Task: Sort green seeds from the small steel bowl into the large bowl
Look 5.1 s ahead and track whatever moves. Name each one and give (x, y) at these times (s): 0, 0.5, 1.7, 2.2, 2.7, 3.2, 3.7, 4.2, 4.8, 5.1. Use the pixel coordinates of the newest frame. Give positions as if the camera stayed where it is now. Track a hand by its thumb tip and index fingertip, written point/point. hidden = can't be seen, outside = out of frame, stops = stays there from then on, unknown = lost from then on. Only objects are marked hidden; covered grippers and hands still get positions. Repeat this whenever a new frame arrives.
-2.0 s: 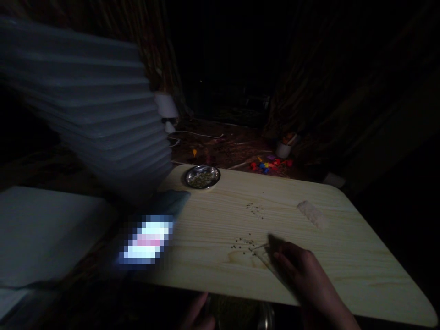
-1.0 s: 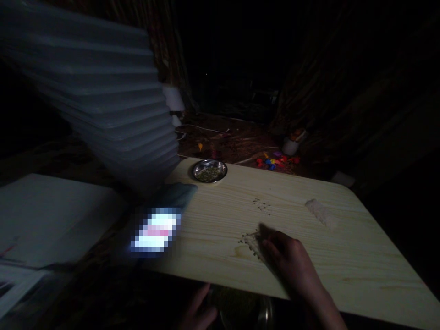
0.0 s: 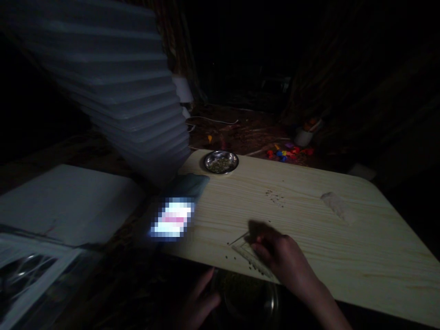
thin wooden toothpick: (239, 238) (237, 226) (292, 230) (279, 234) (289, 230) (284, 223) (276, 215) (265, 216) (272, 232) (265, 230)
cluster of green seeds: (249, 264) (233, 264) hidden hidden hidden hidden hidden hidden hidden hidden
cluster of green seeds: hidden hidden (266, 227) (266, 227) (267, 227) (267, 226) (264, 225) (258, 232) (254, 234) (254, 234)
left hand: (211, 294)/(214, 270) (202, 287)/(203, 267) (219, 301)/(221, 273) (218, 302)/(221, 274) unknown
right hand: (256, 247)/(256, 248) (252, 236)/(251, 235) (315, 247)/(313, 250) (296, 247)/(293, 249) (308, 245)/(303, 245) (300, 234)/(296, 236) (289, 225)/(286, 227) (282, 228)/(279, 231) (288, 246)/(285, 246) (282, 244)/(278, 244)

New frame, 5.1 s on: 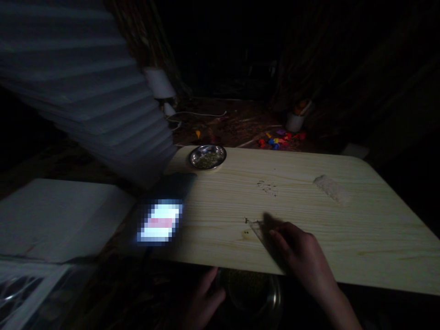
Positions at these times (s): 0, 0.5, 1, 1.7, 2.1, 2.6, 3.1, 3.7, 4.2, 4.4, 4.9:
thin wooden toothpick: (258, 222) (258, 221) (258, 217) (253, 221) (245, 218) (230, 230) (261, 217) (269, 226) (264, 219) (264, 220) (261, 224)
cluster of green seeds: (247, 227) (246, 228) (247, 228) (245, 229) (243, 230) (231, 248) hidden hidden hidden hidden hidden
left hand: (217, 289)/(216, 267) (215, 290)/(215, 266) (214, 290)/(214, 266) (214, 286)/(215, 265) (212, 281)/(213, 263) (199, 285)/(199, 265) (203, 290)/(204, 264) (213, 293)/(214, 267) stops
right hand: (275, 234)/(272, 234) (275, 231)/(272, 233) (273, 228)/(270, 227) (271, 229)/(268, 229) (261, 227)/(258, 225) (248, 237)/(246, 238) (288, 234)/(285, 236) (292, 239)/(289, 239) (283, 231)/(281, 232) (285, 231)/(283, 232) (282, 232)/(280, 235)

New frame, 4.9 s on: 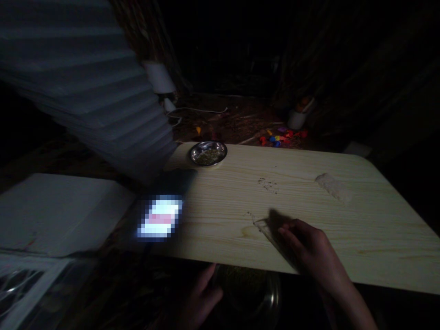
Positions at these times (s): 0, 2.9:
thin wooden toothpick: (261, 221) (260, 211)
right hand: (282, 230)/(280, 233) (276, 220)/(275, 220)

